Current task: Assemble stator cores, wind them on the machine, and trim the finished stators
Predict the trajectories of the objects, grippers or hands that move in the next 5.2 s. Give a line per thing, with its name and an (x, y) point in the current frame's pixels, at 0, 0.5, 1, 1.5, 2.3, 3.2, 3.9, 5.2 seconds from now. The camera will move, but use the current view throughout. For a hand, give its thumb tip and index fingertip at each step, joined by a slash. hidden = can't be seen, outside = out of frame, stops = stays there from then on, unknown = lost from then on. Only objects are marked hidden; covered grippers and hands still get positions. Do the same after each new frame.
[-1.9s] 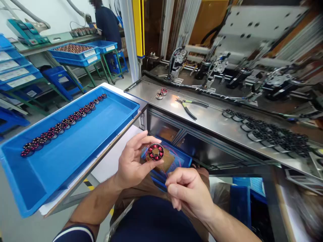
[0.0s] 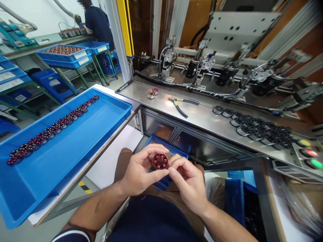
red-wound stator: (160, 162) (159, 165) (161, 169) (157, 165) (156, 169) (165, 175) (170, 174) (170, 157)
left hand: (168, 175)/(165, 155) (164, 175)/(163, 157) (165, 179)/(166, 161) (165, 178)/(162, 157) (160, 180)/(165, 161) (169, 194)/(174, 167) (176, 197)/(177, 166) (158, 167)/(170, 152)
right hand: (171, 169)/(173, 175) (174, 161)/(173, 169) (175, 160)/(174, 167) (171, 173)/(170, 175) (179, 175)/(175, 171) (175, 190)/(175, 175) (183, 182)/(180, 185) (184, 161)/(180, 166)

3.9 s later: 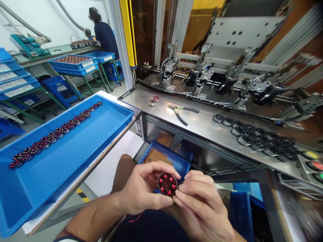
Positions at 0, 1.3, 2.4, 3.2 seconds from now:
red-wound stator: (167, 184) (168, 166) (171, 178) (173, 180)
left hand: (173, 208)/(174, 175) (156, 176)/(169, 161) (159, 180)/(161, 163) (169, 184)/(173, 172)
right hand: (180, 192)/(177, 196) (182, 170)/(178, 175) (183, 178)/(182, 181) (181, 187)/(181, 184)

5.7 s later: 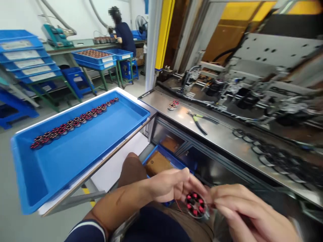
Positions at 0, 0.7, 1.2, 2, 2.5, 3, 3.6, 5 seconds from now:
red-wound stator: (196, 205) (205, 197) (214, 195) (202, 176) (215, 192) (203, 188) (209, 208) (183, 182)
left hand: (186, 173)/(201, 193) (199, 177)/(215, 206) (209, 201)/(211, 182) (203, 193)/(199, 175) (209, 222)/(206, 171) (203, 198)/(215, 181) (201, 217)/(226, 211) (183, 192)/(189, 175)
right hand: (221, 209)/(218, 210) (229, 196)/(229, 202) (230, 194)/(232, 200) (207, 195)/(204, 204) (218, 211)/(206, 188) (227, 209)/(223, 189) (227, 215)/(231, 221) (215, 164)/(215, 165)

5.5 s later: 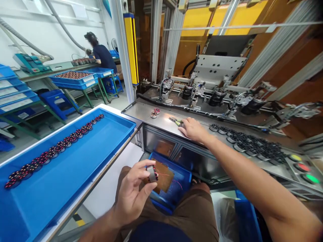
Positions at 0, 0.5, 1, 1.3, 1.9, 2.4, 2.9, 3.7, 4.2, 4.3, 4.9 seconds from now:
red-wound stator: (152, 173) (164, 176) (176, 182) (175, 184) (178, 189) (177, 189) (180, 193) (182, 201) (180, 199) (178, 196) (177, 195)
green and black cutting pliers: (179, 123) (200, 176) (191, 213) (189, 212) (191, 214) (192, 214) (193, 213) (192, 213) (195, 207) (198, 205) (207, 230)
left hand: (150, 186)/(147, 176) (164, 188)/(166, 178) (176, 194)/(180, 185) (176, 195)/(179, 186) (176, 202)/(182, 193) (176, 202)/(183, 193) (177, 210)/(186, 200) (183, 218)/(186, 193) (181, 216)/(183, 193) (178, 212)/(184, 198) (173, 201)/(182, 191)
right hand: (177, 129)/(180, 125) (205, 189)/(195, 167) (188, 228)/(184, 195) (188, 226)/(182, 196) (193, 229)/(184, 194) (194, 231)/(185, 196) (194, 225)/(188, 196) (192, 232)/(186, 195) (194, 222)/(192, 194) (196, 224)/(193, 191) outside/(200, 211)

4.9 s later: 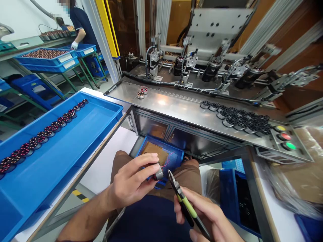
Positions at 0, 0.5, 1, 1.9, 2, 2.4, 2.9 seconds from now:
red-wound stator: (157, 173) (157, 170) (157, 172) (158, 171) (157, 171) (156, 170) (139, 164)
green and black cutting pliers: (184, 201) (180, 198) (180, 198) (180, 194) (183, 191) (189, 187) (187, 179)
left hand: (154, 178)/(161, 168) (154, 176)/(156, 175) (152, 177)/(149, 185) (152, 175)/(151, 181) (152, 175)/(152, 180) (150, 174)/(159, 171) (132, 174)/(137, 138)
right hand: (194, 227)/(178, 185) (189, 228)/(176, 184) (192, 226)/(178, 185) (185, 219)/(168, 185) (184, 213)/(171, 179) (190, 207)/(181, 175) (189, 202)/(181, 175)

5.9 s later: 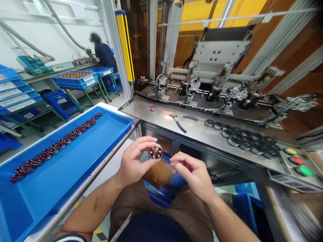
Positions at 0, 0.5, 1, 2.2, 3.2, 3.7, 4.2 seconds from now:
copper-wound stator: (156, 153) (166, 178) (167, 169) (174, 177) (173, 182) (173, 182) (168, 176)
left hand: (157, 157)/(155, 143) (168, 190)/(167, 168) (169, 179)/(167, 163) (178, 189)/(178, 167) (176, 190)/(179, 174) (174, 190)/(178, 173) (173, 188)/(174, 169)
right hand: (175, 165)/(172, 166) (191, 207)/(195, 212) (165, 201)/(164, 203) (177, 190)/(180, 193) (185, 181)/(184, 187) (184, 178)/(184, 181) (181, 185)/(181, 189)

